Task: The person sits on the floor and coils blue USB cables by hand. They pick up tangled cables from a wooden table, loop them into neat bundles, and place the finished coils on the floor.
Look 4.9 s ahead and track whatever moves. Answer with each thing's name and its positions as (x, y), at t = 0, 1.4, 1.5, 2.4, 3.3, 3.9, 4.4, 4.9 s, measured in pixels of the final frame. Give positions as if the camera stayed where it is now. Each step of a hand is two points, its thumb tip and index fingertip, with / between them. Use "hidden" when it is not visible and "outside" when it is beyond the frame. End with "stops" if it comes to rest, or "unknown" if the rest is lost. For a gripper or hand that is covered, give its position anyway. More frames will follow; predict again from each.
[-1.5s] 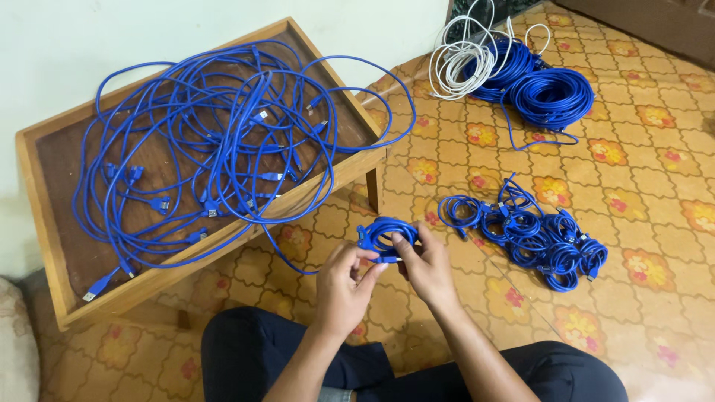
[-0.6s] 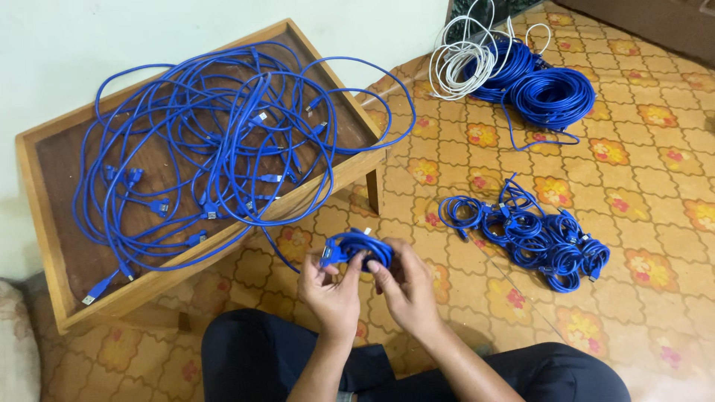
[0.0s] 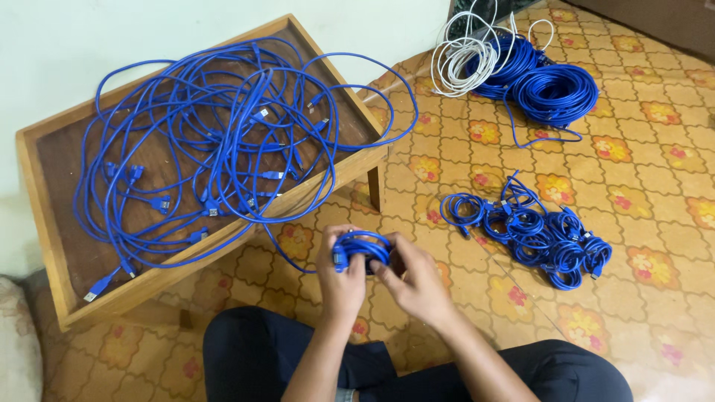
coiled blue USB cable: (361, 250) (373, 247) (373, 247) (446, 227) (488, 235) (439, 246) stops
long blue USB cable: (284, 255) (284, 255) (284, 255) (284, 255) (284, 255) (292, 257) (286, 284) (278, 268)
left hand: (356, 248)/(350, 233) (364, 243)/(363, 238) (360, 243)/(359, 236) (433, 231)/(428, 220) (381, 266)/(383, 266) (336, 276)/(342, 275) (310, 273)/(334, 264) (300, 224)/(310, 227)
right hand: (374, 265)/(379, 251) (394, 259)/(393, 260) (399, 258)/(397, 258) (452, 237)/(456, 225) (455, 239)/(465, 219) (323, 284)/(323, 258) (337, 296)/(325, 281) (317, 300)/(315, 289)

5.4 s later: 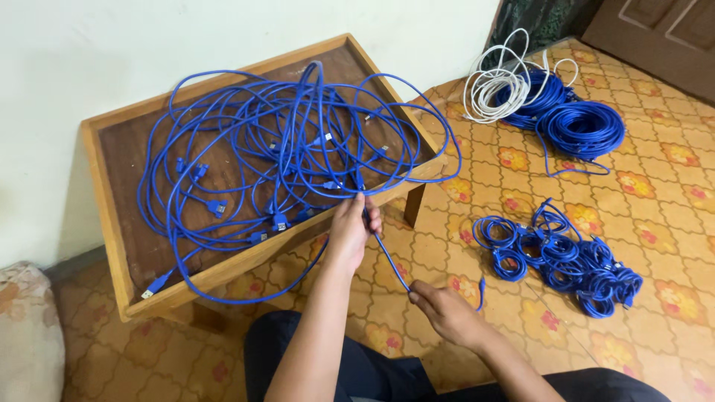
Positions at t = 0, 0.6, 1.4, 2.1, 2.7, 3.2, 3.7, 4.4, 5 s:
long blue USB cable: (391, 262) (393, 280) (372, 261) (402, 306) (399, 280) (400, 284) (397, 282) (387, 286) (386, 253)
left hand: (360, 197)/(369, 206) (358, 170)/(365, 177) (355, 170)/(363, 173) (354, 167)/(362, 170) (351, 166)/(358, 171) (355, 164)/(362, 170) (350, 166)/(360, 172) (361, 174)/(365, 173) (373, 184)/(379, 182)
right hand: (409, 297)/(413, 299) (434, 366)/(429, 359) (387, 283)/(380, 284) (398, 246)/(397, 226) (439, 337)/(436, 336) (381, 218)/(374, 217) (415, 302)/(418, 318) (378, 218)/(374, 228) (399, 262)/(388, 267)

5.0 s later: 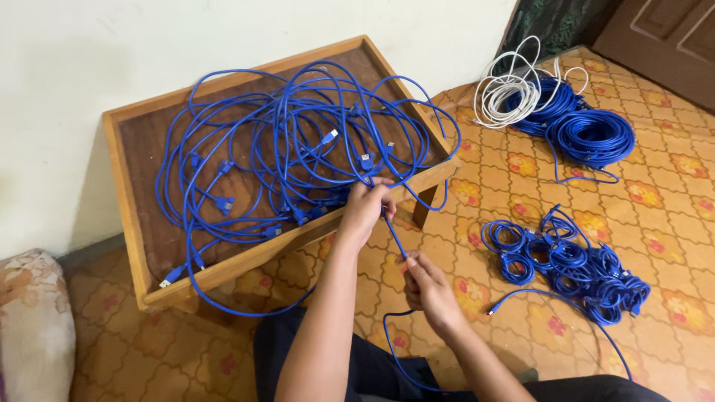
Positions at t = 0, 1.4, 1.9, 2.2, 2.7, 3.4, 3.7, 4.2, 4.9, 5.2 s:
long blue USB cable: (402, 252) (411, 268) (482, 247) (485, 251) (476, 262) (465, 263) (474, 281) (479, 266) stops
left hand: (386, 183)/(392, 181) (399, 276)/(414, 295) (477, 266)/(473, 259) (473, 275)/(466, 250) (492, 289)/(490, 262) (466, 262)/(462, 269) (474, 268)/(466, 279) (474, 266)/(473, 262) (485, 272)/(475, 251) (483, 274)/(473, 259)
right hand: (413, 262)/(401, 266) (447, 266)/(435, 242) (505, 238)/(506, 229) (490, 251)/(485, 249) (484, 263)/(473, 254) (478, 290)/(481, 245) (476, 296)/(475, 260) (491, 265)/(491, 244) (497, 264)/(499, 249) (507, 265)/(508, 248)

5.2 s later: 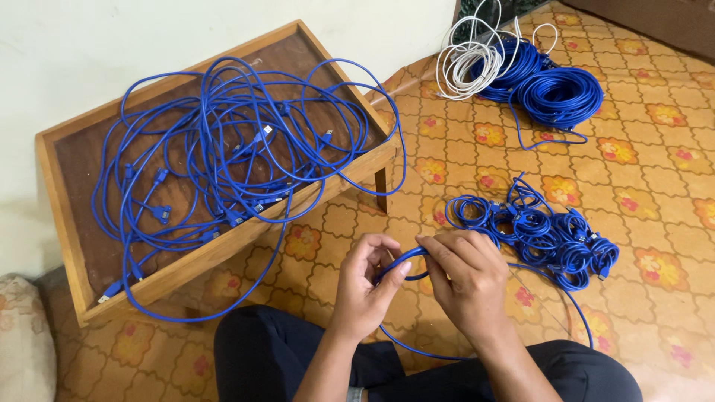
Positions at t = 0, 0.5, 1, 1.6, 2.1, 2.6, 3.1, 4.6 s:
long blue USB cable: (404, 261) (418, 255) (411, 256) (417, 254) (409, 254) (411, 276) (410, 281) (397, 268)
left hand: (408, 265)/(399, 250) (395, 264)/(411, 279) (396, 260)/(399, 266) (403, 254)/(407, 255) (394, 248)/(399, 268) (416, 266)/(404, 280) (410, 260)/(409, 286) (392, 271)/(390, 262)
right hand: (427, 255)/(423, 237) (438, 243)/(436, 227) (421, 253)/(418, 227) (430, 249)/(429, 262) (411, 254)/(404, 255) (417, 271)/(420, 247) (418, 270)/(414, 267) (403, 269)/(393, 241)

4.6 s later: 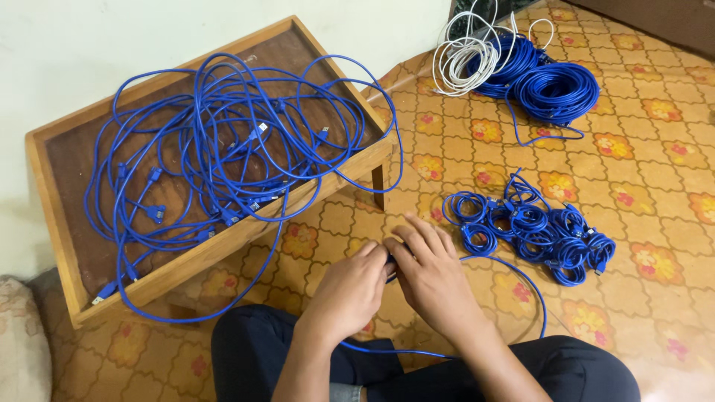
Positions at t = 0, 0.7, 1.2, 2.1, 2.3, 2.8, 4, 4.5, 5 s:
long blue USB cable: (392, 266) (405, 248) (402, 250) (423, 243) (424, 242) (420, 240) (362, 200) (407, 247) (420, 239)
left hand: (387, 269)/(385, 260) (399, 247)/(391, 236) (393, 246)/(391, 260) (397, 251)/(412, 242) (377, 240)/(415, 239) (398, 257)/(415, 243) (355, 202)/(361, 192) (409, 253)/(407, 245) (416, 250)/(411, 238)
right hand: (398, 267)/(388, 239) (419, 244)/(427, 249) (401, 257)/(408, 240) (435, 232)/(425, 249) (436, 234)/(432, 253) (431, 241)/(423, 247) (415, 249)/(406, 221) (419, 254)/(399, 224) (433, 235)/(437, 217)

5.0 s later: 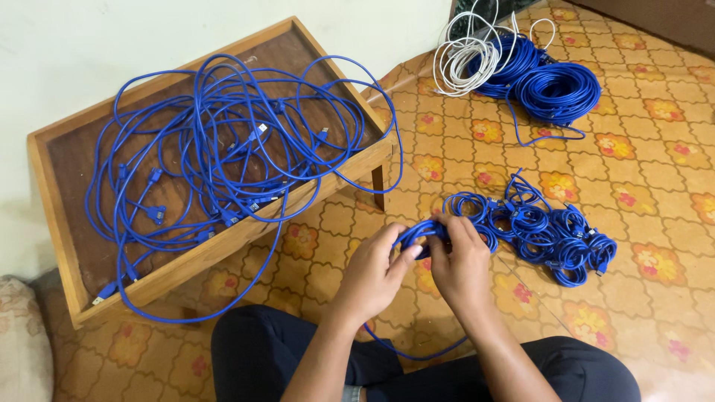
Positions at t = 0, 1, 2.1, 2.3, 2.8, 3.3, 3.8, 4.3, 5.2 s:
long blue USB cable: (420, 238) (408, 245) (406, 243) (399, 242) (418, 244) (400, 258) (408, 257) (401, 275) (436, 252)
left hand: (416, 248)/(411, 236) (411, 244)/(397, 227) (398, 247)/(404, 252) (404, 245)/(406, 251) (417, 253)/(424, 254) (402, 250)/(400, 260) (396, 247)/(404, 278) (400, 246)/(402, 273) (435, 291)/(427, 238)
right hand: (433, 234)/(437, 215) (425, 237)/(421, 220) (412, 241)/(413, 224) (412, 247)/(406, 219) (422, 238)/(416, 237) (413, 257)/(409, 236) (411, 243)/(405, 241) (406, 256)/(399, 234) (436, 231)/(428, 235)

